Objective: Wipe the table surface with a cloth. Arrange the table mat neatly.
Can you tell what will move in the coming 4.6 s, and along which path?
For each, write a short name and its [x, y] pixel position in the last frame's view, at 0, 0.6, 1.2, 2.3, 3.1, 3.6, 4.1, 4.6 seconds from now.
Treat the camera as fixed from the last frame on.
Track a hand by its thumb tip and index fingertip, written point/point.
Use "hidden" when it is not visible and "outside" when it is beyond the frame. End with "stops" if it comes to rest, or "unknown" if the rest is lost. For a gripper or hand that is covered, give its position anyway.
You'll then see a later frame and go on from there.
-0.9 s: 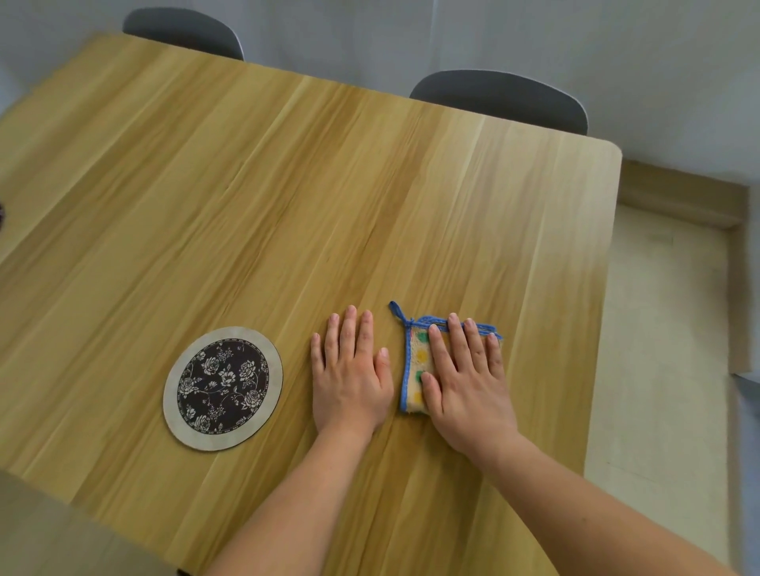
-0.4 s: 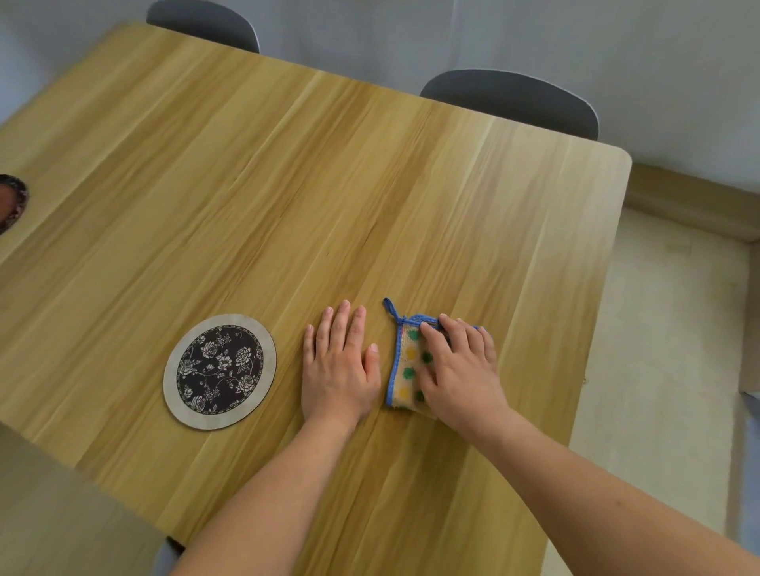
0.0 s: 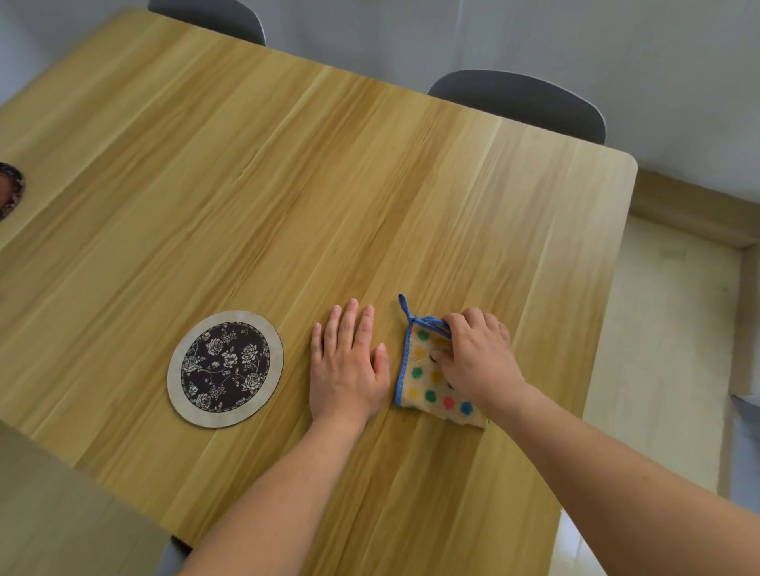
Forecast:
polka-dot cloth with blue trim: [442, 373] [437, 395] outside outside outside outside outside outside
round brown mat with dark patterned rim: [6, 192] [6, 192] [6, 192] [6, 192] [6, 192] [6, 192] [6, 192] outside
left hand: [378, 346]/[363, 307] [382, 362]/[369, 313] outside/[138, 558] outside outside outside outside outside
right hand: [433, 342]/[442, 315] [464, 376]/[446, 361] outside/[250, 526] outside outside outside outside outside

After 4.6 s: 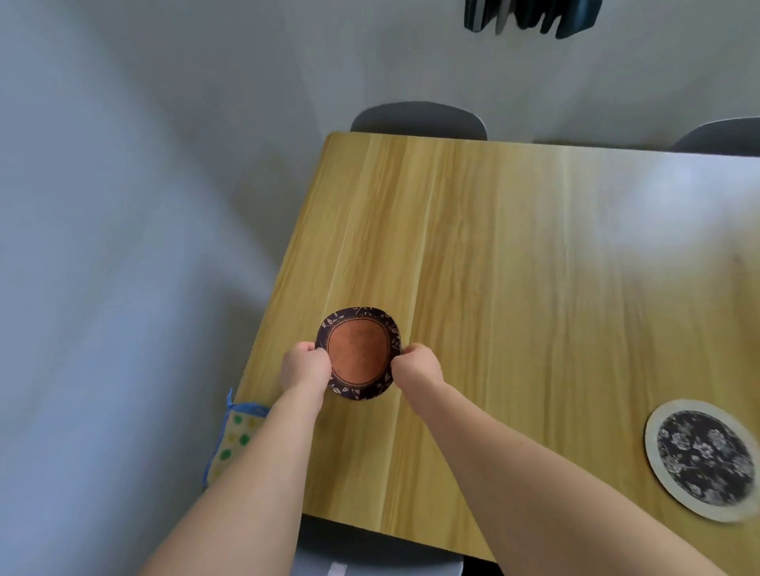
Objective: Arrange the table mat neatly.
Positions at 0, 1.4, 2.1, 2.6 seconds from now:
round brown mat with dark patterned rim: [359, 352] [510, 303] stops
round black floral mat with cream rim: [704, 458] [708, 459] [621, 321] [600, 315]
left hand: [317, 357]/[323, 348] [677, 422]/[648, 413] [584, 310]/[587, 312] [564, 317]/[566, 327]
right hand: [403, 369]/[395, 357] [738, 413]/[748, 407] [674, 331]/[673, 339] [663, 328]/[661, 322]

